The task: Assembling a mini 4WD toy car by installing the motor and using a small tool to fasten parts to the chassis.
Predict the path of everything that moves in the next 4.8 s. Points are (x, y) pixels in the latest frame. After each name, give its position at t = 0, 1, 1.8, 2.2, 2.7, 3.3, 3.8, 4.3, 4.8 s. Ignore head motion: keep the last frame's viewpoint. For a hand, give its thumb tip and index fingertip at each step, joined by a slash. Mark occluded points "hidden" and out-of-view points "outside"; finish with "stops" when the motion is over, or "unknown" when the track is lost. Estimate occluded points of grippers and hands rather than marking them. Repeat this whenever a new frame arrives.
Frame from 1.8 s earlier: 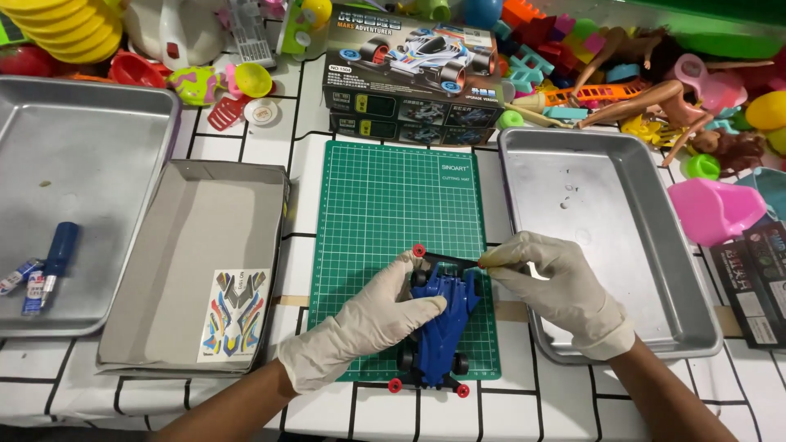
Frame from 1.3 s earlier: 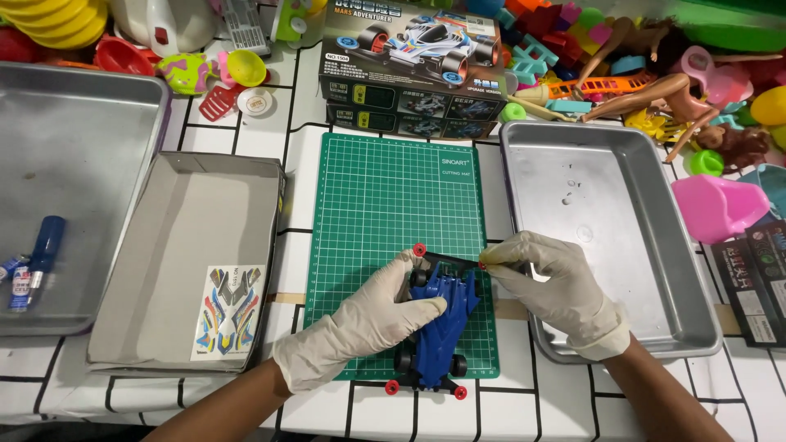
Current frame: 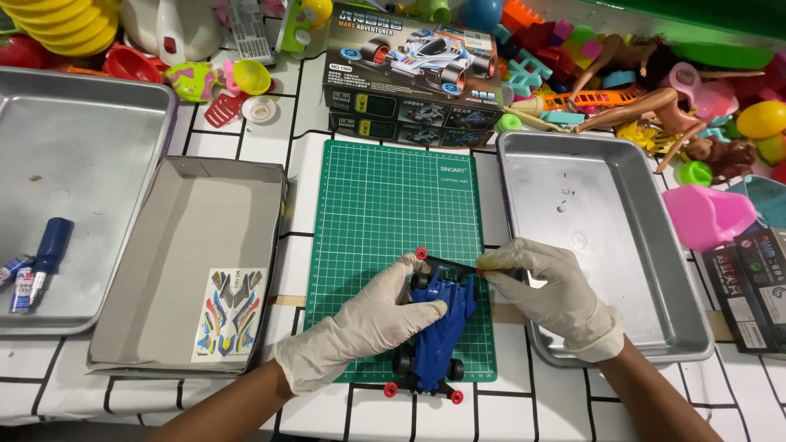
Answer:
left hand: (436, 292)/(432, 269) (435, 288)/(431, 269) (438, 309)/(425, 274) (436, 302)/(426, 275) (429, 293)/(426, 274) (438, 309)/(423, 276) (440, 310)/(424, 274) (435, 298)/(425, 274) (436, 302)/(429, 282)

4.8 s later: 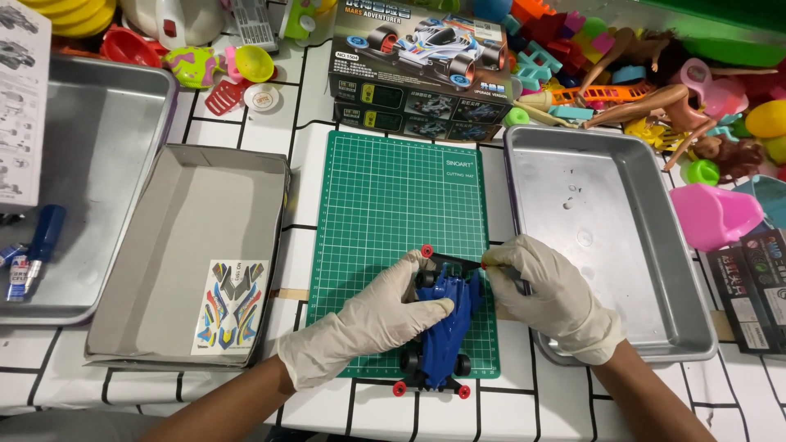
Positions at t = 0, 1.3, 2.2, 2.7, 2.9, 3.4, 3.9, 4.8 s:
small screwdriver: (510, 275) (512, 274) (510, 276) (512, 277) (507, 275) (539, 235) (599, 187) (591, 187)
left hand: (442, 298)/(435, 278) (443, 303)/(427, 273) (442, 298)/(432, 270) (444, 300)/(436, 265) (444, 299)/(439, 265) (449, 296)/(447, 268) (453, 296)/(452, 268) (467, 315)/(465, 288)
right hand: (492, 265)/(487, 260) (489, 263)/(487, 259) (488, 265)/(488, 261) (488, 263)/(486, 259) (488, 264)/(488, 260) (523, 244)/(520, 225) (588, 190)/(585, 186) (578, 197)/(579, 187)

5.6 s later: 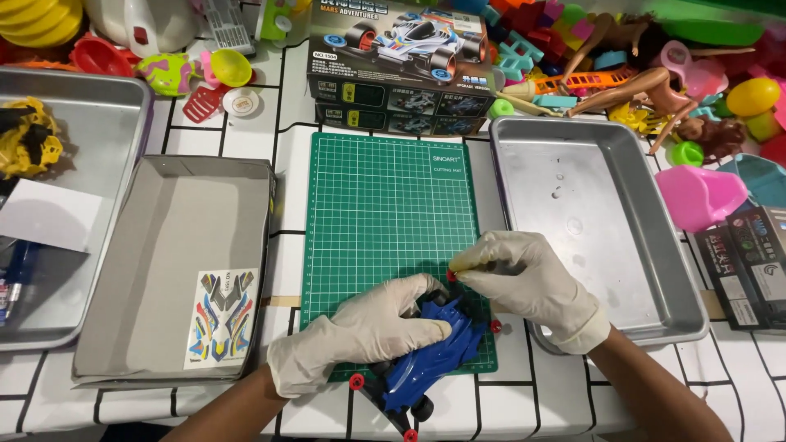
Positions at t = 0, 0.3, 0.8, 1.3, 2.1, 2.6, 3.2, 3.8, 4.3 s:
small screwdriver: (481, 266) (479, 268) (481, 270) (480, 278) (472, 278) (474, 280) (466, 280) (460, 269) (463, 270)

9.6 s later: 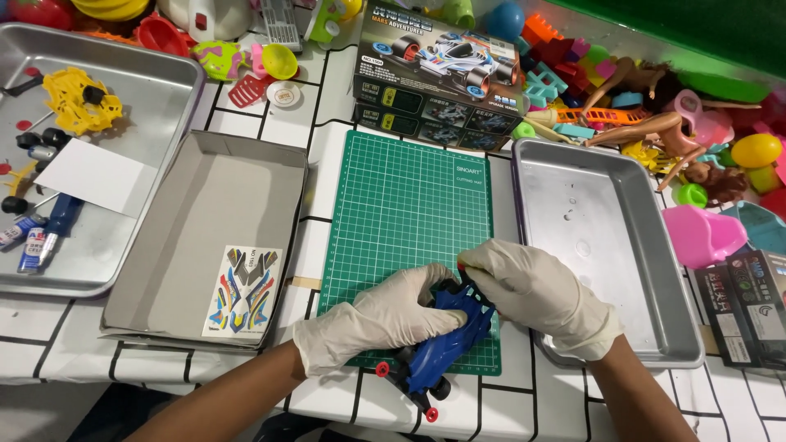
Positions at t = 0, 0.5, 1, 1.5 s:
left hand: (471, 319)/(465, 295) (471, 318)/(464, 294) (471, 322)/(462, 298) (467, 311)/(445, 289)
right hand: (469, 269)/(463, 266) (464, 265)/(460, 261) (464, 263)/(461, 261) (456, 258)/(451, 253)

